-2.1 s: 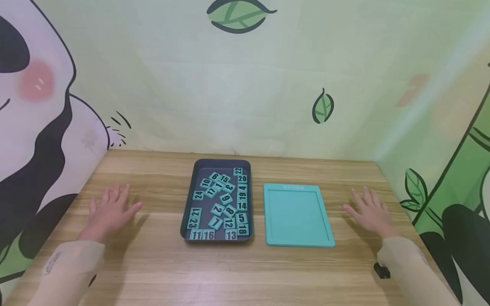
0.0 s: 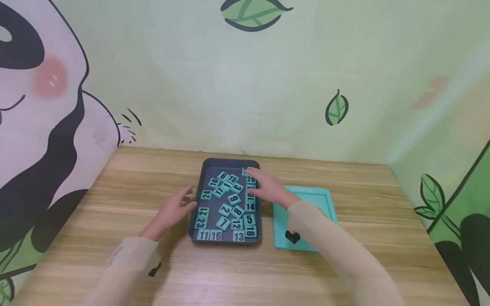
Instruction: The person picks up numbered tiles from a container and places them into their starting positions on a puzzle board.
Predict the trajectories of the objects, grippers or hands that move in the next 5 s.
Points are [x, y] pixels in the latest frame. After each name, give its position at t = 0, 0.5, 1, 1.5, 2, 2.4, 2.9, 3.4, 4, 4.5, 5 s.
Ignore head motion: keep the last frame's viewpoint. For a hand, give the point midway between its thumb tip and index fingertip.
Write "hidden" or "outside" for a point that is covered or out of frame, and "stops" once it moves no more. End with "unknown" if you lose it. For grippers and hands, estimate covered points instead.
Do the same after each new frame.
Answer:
teal number 1 tile: [225, 187] [225, 187] [225, 187] [227, 188] [226, 191] [226, 194] [224, 197] [224, 197] [225, 196] [227, 197] [236, 197]
right hand: [243, 178] [229, 179] [224, 185] [224, 185] [224, 187] [224, 188] [221, 193] [221, 193] [224, 193] [225, 193] [233, 194]

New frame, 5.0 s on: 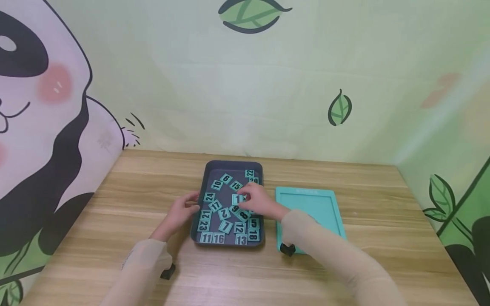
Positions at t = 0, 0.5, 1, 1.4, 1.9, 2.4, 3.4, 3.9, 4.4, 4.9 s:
teal number 1 tile: [238, 200] [260, 194] [281, 193] [286, 197] stops
right hand: [236, 196] [256, 189] [274, 190] [279, 193] [279, 195] [278, 191] [235, 201] [224, 209] stops

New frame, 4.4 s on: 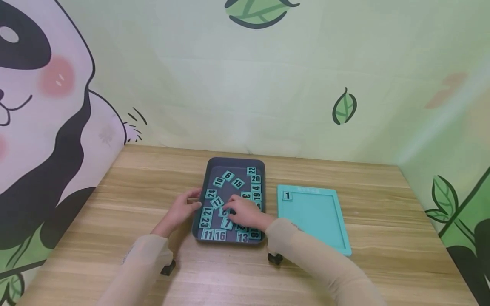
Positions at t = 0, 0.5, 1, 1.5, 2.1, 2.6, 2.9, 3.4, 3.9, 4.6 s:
teal number 2 tile: [224, 212] [221, 212] [220, 212] [221, 211] [220, 212] [220, 211] [223, 205] [241, 195] [274, 187] [300, 195]
right hand: [224, 207] [223, 207] [220, 207] [220, 207] [219, 207] [221, 206] [224, 200] [240, 191] [270, 186] [294, 191]

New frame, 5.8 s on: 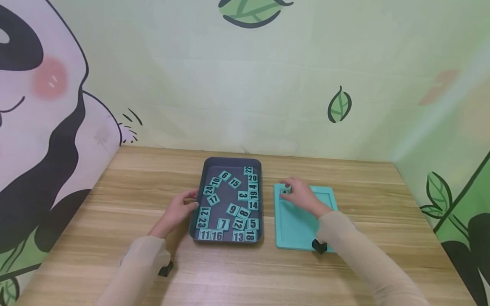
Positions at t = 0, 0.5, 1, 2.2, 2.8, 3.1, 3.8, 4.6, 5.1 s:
teal number 3 tile: [243, 196] [243, 196] [242, 195] [237, 196] [237, 195] [238, 193] [273, 185] [305, 192] [305, 195]
right hand: [274, 186] [247, 185] [238, 191] [232, 191] [234, 193] [236, 191] [267, 182] [298, 188] [298, 192]

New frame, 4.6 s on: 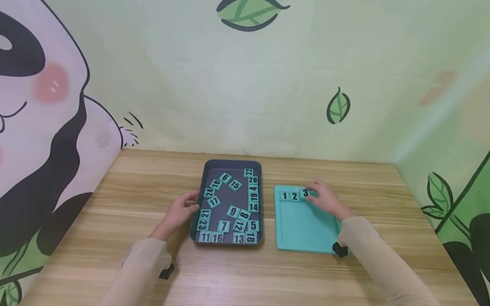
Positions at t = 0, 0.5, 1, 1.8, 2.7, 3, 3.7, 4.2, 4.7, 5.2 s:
teal number 4 tile: [253, 188] [253, 188] [253, 188] [253, 188] [253, 189] [252, 189] [251, 189] [249, 192] [243, 197] [241, 196]
right hand: [298, 190] [298, 193] [295, 191] [254, 183] [245, 188] [244, 188] [245, 187] [245, 191] [239, 191] [236, 191]

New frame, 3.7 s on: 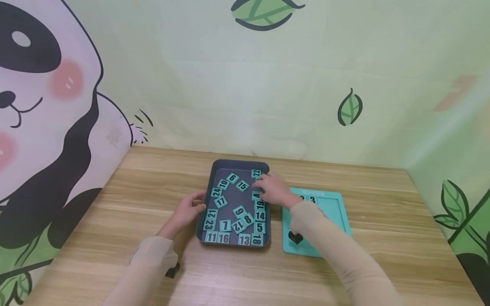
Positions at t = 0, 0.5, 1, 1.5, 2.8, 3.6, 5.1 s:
teal number 4 tile: [258, 190] [256, 193] [250, 198] [248, 197] [248, 191] [291, 188] [323, 200]
right hand: [252, 188] [252, 192] [246, 192] [243, 192] [245, 189] [284, 185] [316, 196]

